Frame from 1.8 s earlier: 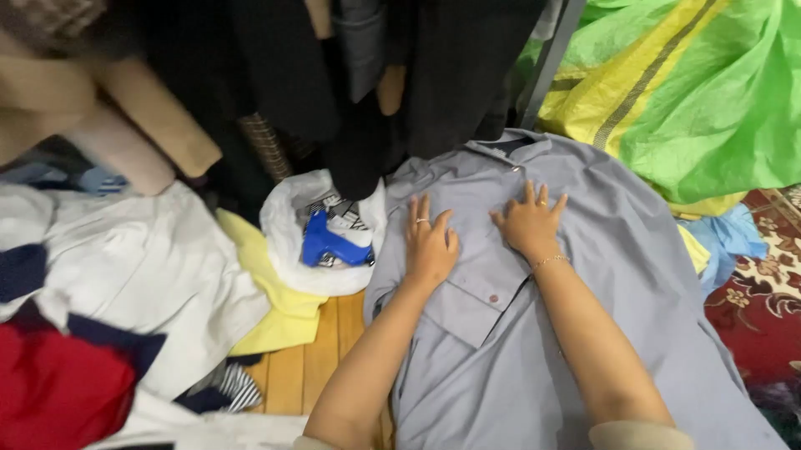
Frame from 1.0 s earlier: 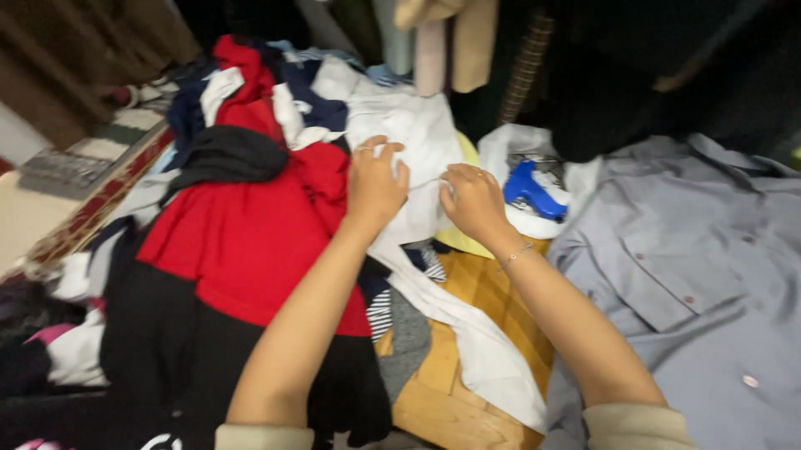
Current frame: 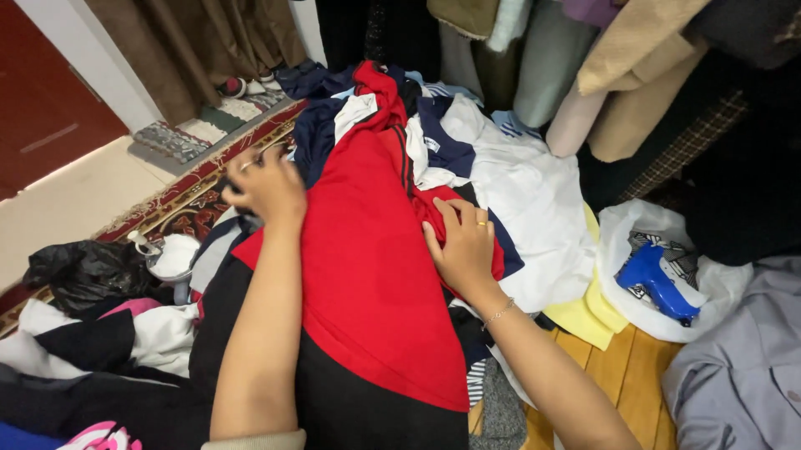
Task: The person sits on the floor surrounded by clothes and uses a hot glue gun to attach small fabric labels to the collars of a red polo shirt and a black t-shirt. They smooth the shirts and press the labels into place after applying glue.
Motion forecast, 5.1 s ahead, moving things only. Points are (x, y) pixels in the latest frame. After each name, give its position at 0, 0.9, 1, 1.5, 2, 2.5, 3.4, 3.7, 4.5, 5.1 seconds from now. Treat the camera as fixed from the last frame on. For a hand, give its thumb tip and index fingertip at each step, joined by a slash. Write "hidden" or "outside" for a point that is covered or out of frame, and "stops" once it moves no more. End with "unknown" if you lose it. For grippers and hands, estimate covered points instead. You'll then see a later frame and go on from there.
red polo shirt: (369, 256) (376, 248) (380, 248) (397, 225) (410, 227) (403, 227) (489, 275) (575, 302) (581, 333) (693, 286)
black t-shirt: (319, 394) (343, 435) stops
left hand: (284, 164)/(279, 155) (301, 164)/(302, 153) (304, 160)/(305, 154) (272, 158)/(276, 159) (292, 151)/(300, 152) (294, 158)/(299, 159) (468, 170)/(467, 170) (511, 175)/(521, 177) (546, 274)/(569, 254) (587, 226)/(588, 216)
right hand: (426, 225)/(437, 202) (452, 217)/(444, 206) (476, 203)/(471, 199) (560, 151)/(548, 153) (599, 186)/(612, 181) (491, 254)/(487, 265) (732, 311)/(736, 300) outside (794, 394)/(796, 383) outside

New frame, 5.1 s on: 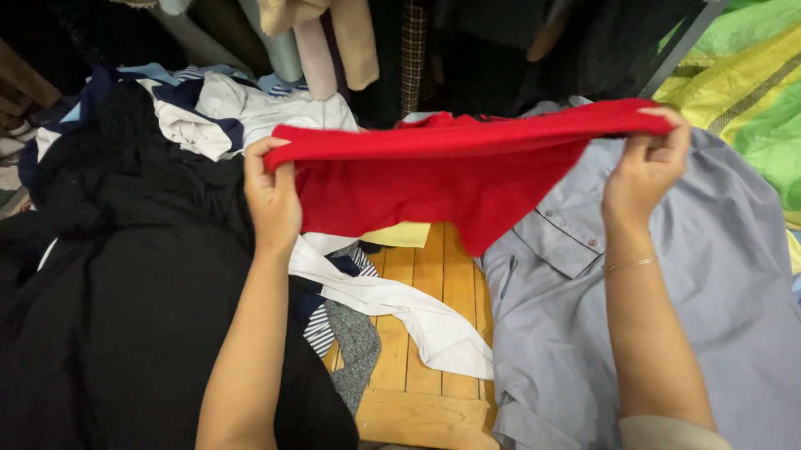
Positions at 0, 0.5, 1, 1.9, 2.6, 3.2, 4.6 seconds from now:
red polo shirt: (432, 169) (452, 268) (450, 319) (456, 317) (457, 328) stops
left hand: (285, 155)/(283, 145) (357, 258)/(356, 265) (410, 283)/(398, 297) (399, 221)/(404, 216) (454, 257)/(449, 245) (454, 260)/(447, 251) (453, 256)/(448, 254)
right hand: (640, 122)/(646, 118) (595, 260)/(591, 259) (564, 341)/(563, 338) (534, 210)/(531, 204) (464, 246)/(458, 239) (462, 244)/(458, 238) (462, 252)/(458, 244)

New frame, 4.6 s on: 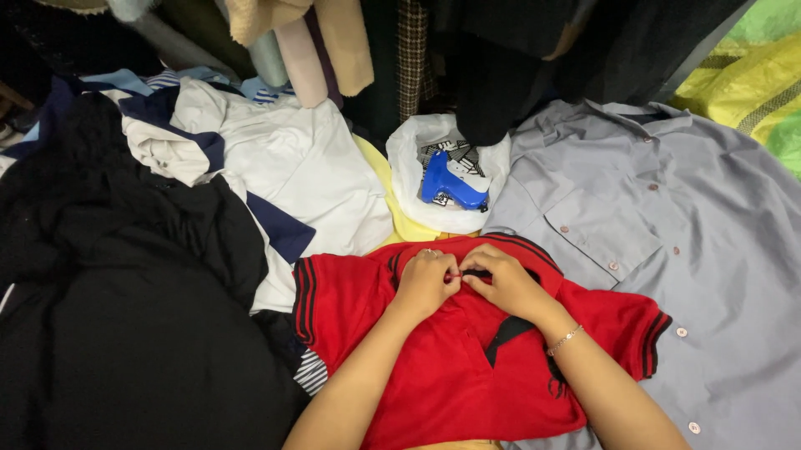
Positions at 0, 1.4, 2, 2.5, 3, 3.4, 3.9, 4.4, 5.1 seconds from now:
blue tagging gun: (451, 183) (451, 183) (451, 183) (451, 183) (453, 163) (515, 185) (511, 182) stops
left hand: (457, 278)/(451, 276) (440, 269)/(450, 243) (441, 267)/(451, 245) (444, 268)/(455, 247) (450, 249)/(456, 237) (453, 205)/(455, 194) (446, 197)/(452, 179) (459, 202)/(456, 182) (461, 212)/(455, 184)
right hand: (467, 279)/(463, 270) (463, 281)/(457, 280) (456, 272)/(452, 264) (466, 164)/(461, 153) (451, 187)/(464, 154) (500, 182)/(493, 176) (498, 170)/(488, 174) stops

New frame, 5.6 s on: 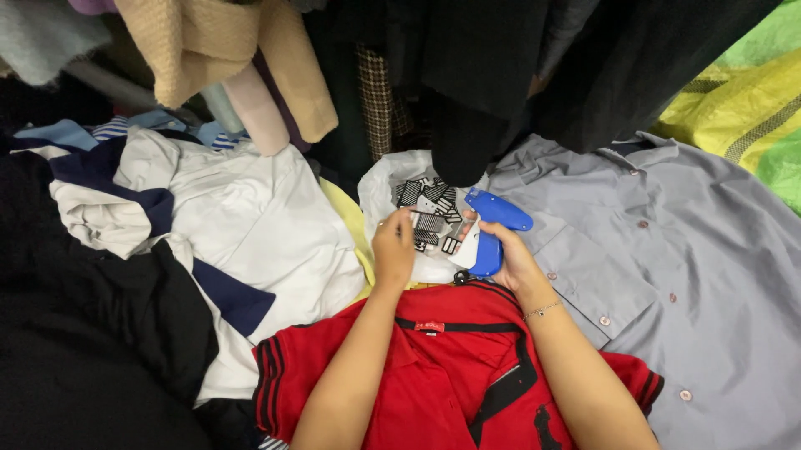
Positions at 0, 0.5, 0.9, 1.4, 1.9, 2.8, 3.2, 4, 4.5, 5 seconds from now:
red polo shirt: (451, 385) (451, 385) (451, 385) (451, 385) (451, 385) (451, 385) (451, 385) (453, 399) stops
blue tagging gun: (489, 226) (481, 234) (479, 236) (477, 237) (476, 240) (492, 356) (503, 348) (495, 352) stops
black and white striped tag: (427, 224) (392, 206) (422, 213) (431, 218) (441, 230) (458, 338) (469, 327) (459, 339) (462, 349) (461, 350)
left hand: (408, 216)/(414, 210) (407, 223)/(399, 202) (422, 223)/(424, 206) (428, 230)/(431, 207) (432, 229)/(444, 213) (438, 346)/(449, 339) (429, 346)/(432, 330) (424, 344)/(429, 315) (424, 352)/(423, 314) (426, 357)/(424, 316)
right hand: (479, 220)/(464, 216) (466, 236)/(452, 226) (456, 239)/(457, 232) (452, 239)/(454, 234) (463, 236)/(447, 226) (482, 332)/(457, 336) (499, 317)/(467, 320) (475, 335)/(466, 342) (477, 349)/(472, 343) (472, 353)/(476, 338)

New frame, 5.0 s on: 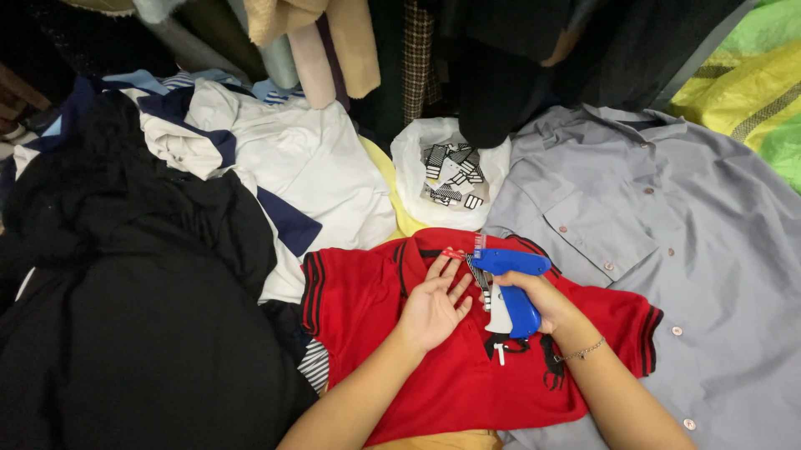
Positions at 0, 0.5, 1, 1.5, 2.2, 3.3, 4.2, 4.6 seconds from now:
black and white striped tag: (481, 281) (481, 283) (471, 290) (469, 290) (469, 294) (460, 292) stops
left hand: (452, 281)/(450, 251) (454, 284)/(452, 250) (445, 260)/(452, 254) (449, 261)/(444, 266) (460, 267)/(448, 272) stops
right hand: (492, 280)/(493, 275) (491, 279)/(495, 273) (480, 289)/(486, 282) (481, 292)/(486, 284) (481, 293)/(486, 285) (472, 279)/(478, 278) (475, 285)/(481, 311) (468, 285)/(475, 297)

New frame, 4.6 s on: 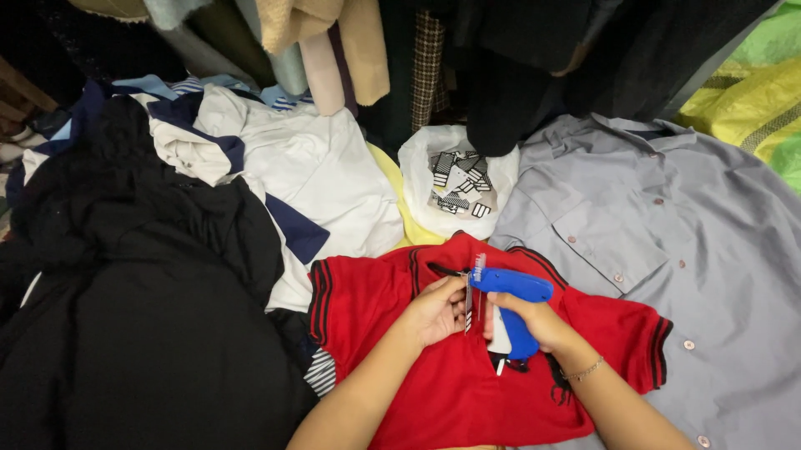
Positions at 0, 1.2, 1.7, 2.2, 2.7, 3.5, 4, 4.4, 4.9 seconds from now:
blue tagging gun: (512, 304) (523, 270) (473, 160) (458, 202) (466, 205) stops
black and white striped tag: (468, 305) (471, 284) (475, 288) stops
left hand: (472, 279)/(462, 284) (445, 272)/(451, 261) (449, 269)/(456, 262) (431, 254)/(422, 249) (409, 257)/(416, 246) (446, 253)/(435, 239) (473, 350)/(477, 335) (473, 345)/(473, 318) (456, 329)/(455, 323)
right hand: (477, 296)/(484, 308) (511, 249)/(495, 267) (463, 183)/(476, 154) (468, 213)/(472, 189) (533, 269)/(533, 257) (520, 252)/(523, 250) (502, 344)/(500, 334) (496, 336)/(489, 321) (497, 327)/(498, 311)

